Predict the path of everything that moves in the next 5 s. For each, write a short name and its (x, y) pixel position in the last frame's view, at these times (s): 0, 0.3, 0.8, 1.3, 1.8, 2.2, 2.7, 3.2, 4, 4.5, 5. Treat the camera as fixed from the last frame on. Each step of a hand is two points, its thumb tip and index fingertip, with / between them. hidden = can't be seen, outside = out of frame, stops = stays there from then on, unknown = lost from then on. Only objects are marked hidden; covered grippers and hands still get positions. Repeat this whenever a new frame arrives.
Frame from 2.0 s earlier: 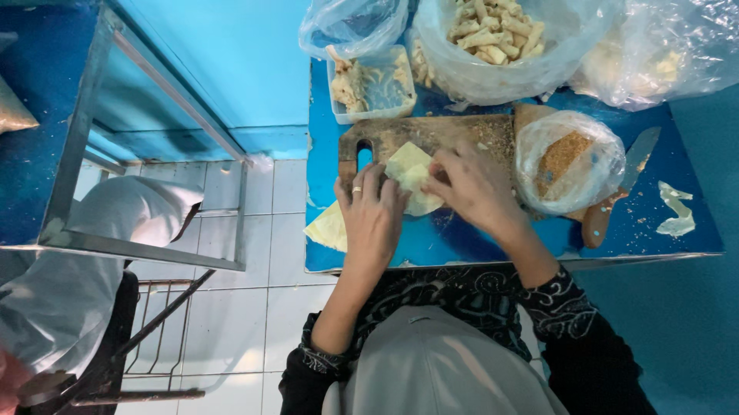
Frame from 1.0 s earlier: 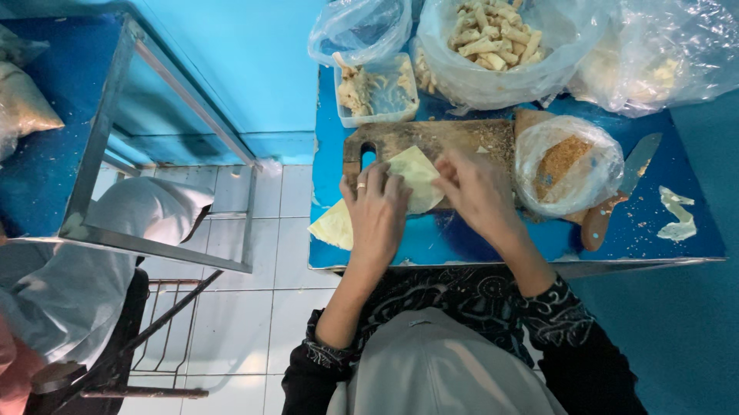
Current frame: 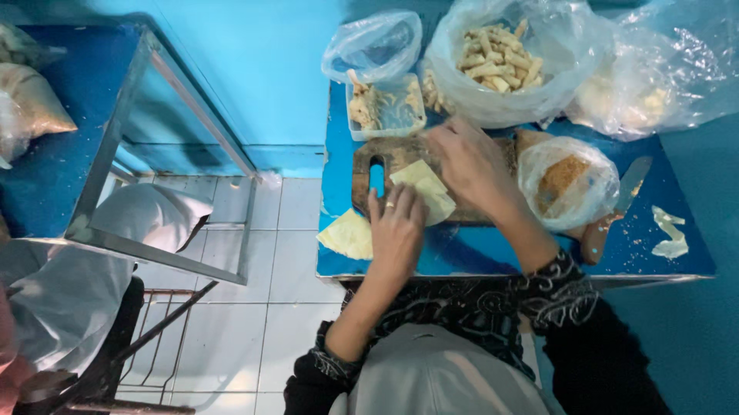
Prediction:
left hand: (421, 211)/(418, 195) (422, 207)/(417, 198) (421, 204)/(416, 195) (423, 205)/(417, 193) (418, 204)/(412, 197) (419, 202)/(412, 197) (418, 200)/(410, 193) (406, 204)/(408, 190) (412, 205)/(408, 196) (423, 212)/(414, 204) (416, 215)/(408, 207)
right hand: (433, 145)/(428, 137) (398, 115)/(370, 96) (393, 96)/(364, 87) (395, 91)/(368, 89) (461, 184)/(430, 169) (460, 190)/(429, 166) (461, 178)/(425, 157) (449, 195)/(423, 169) (587, 163)/(591, 149) (570, 227)/(574, 211) (573, 218)/(576, 205)

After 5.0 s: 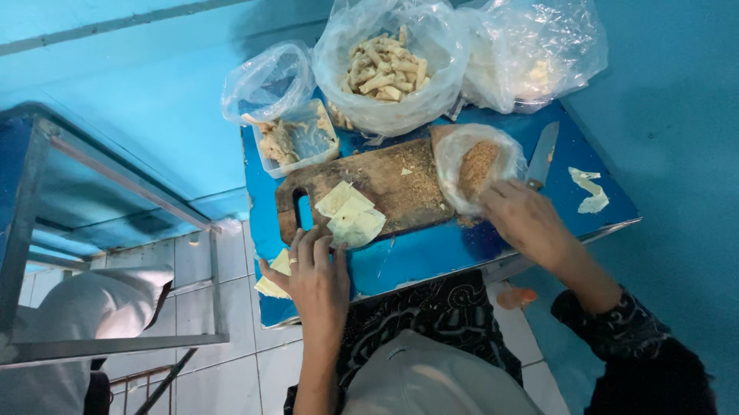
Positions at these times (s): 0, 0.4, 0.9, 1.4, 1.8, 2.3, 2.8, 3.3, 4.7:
left hand: (339, 246)/(329, 241) (330, 243)/(324, 241) (337, 245)/(328, 244) (335, 242)/(329, 243) (346, 238)/(339, 233) (347, 241)/(341, 231) (346, 242)/(337, 235) (345, 244)/(340, 244) (347, 252)/(346, 246)
right hand: (485, 211)/(483, 198) (466, 183)/(467, 166) (475, 172)/(488, 153) (355, 241)/(344, 227) (379, 229)/(388, 217) (379, 238)/(388, 218) (373, 234)/(380, 229) (374, 233)/(379, 227) (373, 258)/(365, 233)

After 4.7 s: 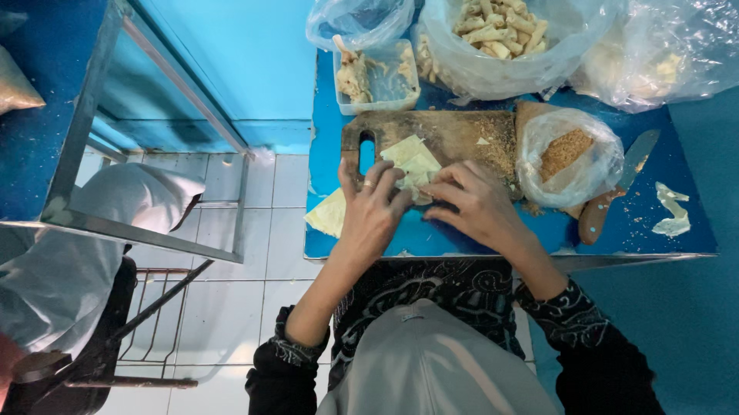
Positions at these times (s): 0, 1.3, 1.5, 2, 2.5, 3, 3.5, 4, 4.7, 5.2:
pale yellow spring roll wrapper: (417, 182) (410, 171) (410, 170) (411, 164) (418, 150) (427, 139) (541, 34) stops
pale yellow spring roll wrapper: (406, 153) (406, 153) (406, 155) (404, 160) (402, 164) (420, 168) stops
left hand: (403, 205)/(404, 198) (405, 187)/(402, 179) (406, 182)/(402, 176) (405, 180)/(406, 175) (400, 186)/(391, 163) (398, 181)/(386, 169) (398, 177)/(396, 163) (393, 179)/(384, 174) (403, 178)/(398, 171) (401, 178)/(397, 166)
right hand: (428, 217)/(428, 190) (419, 182)/(426, 174) (413, 185)/(419, 172) (419, 182)/(423, 170) (415, 150)/(423, 140) (419, 150)/(425, 134) (573, 33)/(605, 7) (534, 179)/(543, 168) (440, 172)/(449, 164) (443, 176)/(455, 168)

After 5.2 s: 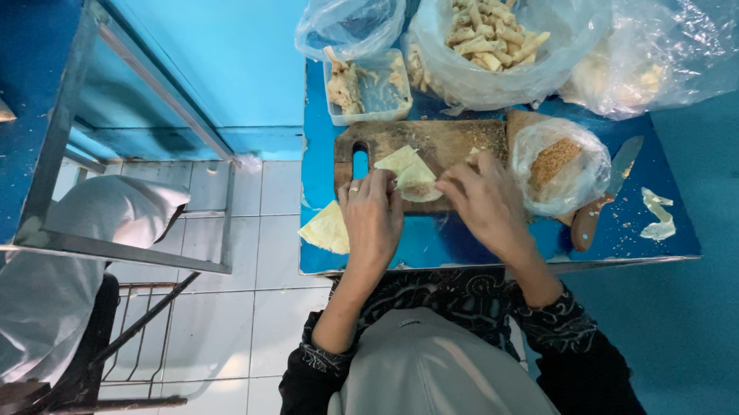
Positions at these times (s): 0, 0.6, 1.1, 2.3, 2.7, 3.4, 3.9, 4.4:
pale yellow spring roll wrapper: (416, 181) (417, 179) (414, 179) (413, 180) (413, 177) (412, 175) (409, 165) (411, 163)
left hand: (396, 190)/(392, 179) (407, 186)/(411, 165) (404, 193)/(405, 179) (402, 203)/(402, 191) (404, 189)/(402, 185) (401, 191)/(400, 187) (403, 179)/(397, 172) (401, 177)/(404, 172)
right hand: (438, 187)/(450, 178) (436, 187)/(439, 179) (427, 188)/(434, 181) (422, 194)/(427, 184) (421, 197)/(424, 186) (423, 195)/(425, 180) (415, 184)/(421, 174) (422, 175)/(418, 156)

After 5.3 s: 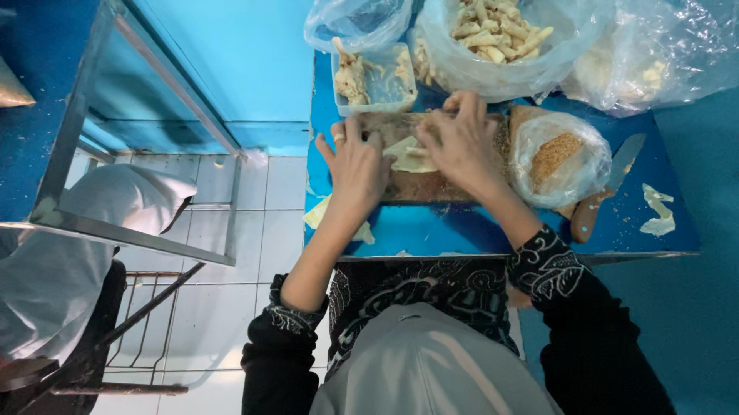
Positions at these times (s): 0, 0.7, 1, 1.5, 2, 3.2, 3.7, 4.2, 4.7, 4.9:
pale yellow spring roll wrapper: (410, 158) (431, 161) (447, 159) (471, 171) (421, 172) (430, 171) (438, 170) (433, 163) stops
left hand: (388, 162)/(381, 145) (389, 156)/(387, 143) (399, 142)/(404, 129) (414, 167)/(411, 162) (395, 175)/(396, 167) (408, 172)/(412, 153) (403, 188)/(407, 177) (408, 170)/(407, 165) (402, 177)/(403, 171) (405, 180)/(403, 173)
right hand: (418, 130)/(432, 121) (508, 30)/(549, 1) (549, 159)/(550, 149) (528, 179)/(533, 167) (423, 171)/(418, 167) (434, 167)/(434, 157) (439, 187)/(431, 173) (421, 172)/(429, 160) (429, 178)/(433, 165) (427, 167)/(433, 160)

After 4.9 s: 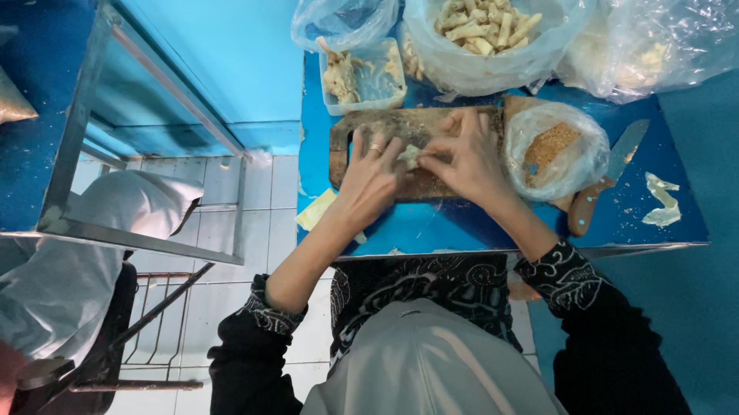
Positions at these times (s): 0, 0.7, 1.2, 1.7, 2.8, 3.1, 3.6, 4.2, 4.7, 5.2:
pale yellow spring roll wrapper: (410, 158) (410, 152) (407, 148) (409, 141) (391, 178) (391, 174) stops
left hand: (400, 177)/(397, 169) (401, 168)/(399, 157) (396, 157)/(400, 142) (348, 180)/(340, 155) (378, 184)/(372, 178) (380, 181)/(376, 174) (386, 188)/(384, 179) (385, 186)/(383, 179) (384, 186)/(382, 180) (378, 181)/(382, 178)
right hand: (422, 162)/(428, 155) (416, 163)/(420, 154) (416, 154)/(417, 147) (410, 118)/(425, 119) (393, 171)/(397, 162) (412, 148)/(409, 137) (407, 116)/(380, 96) (394, 98)/(368, 99) (401, 187)/(383, 156) (397, 184)/(402, 174)

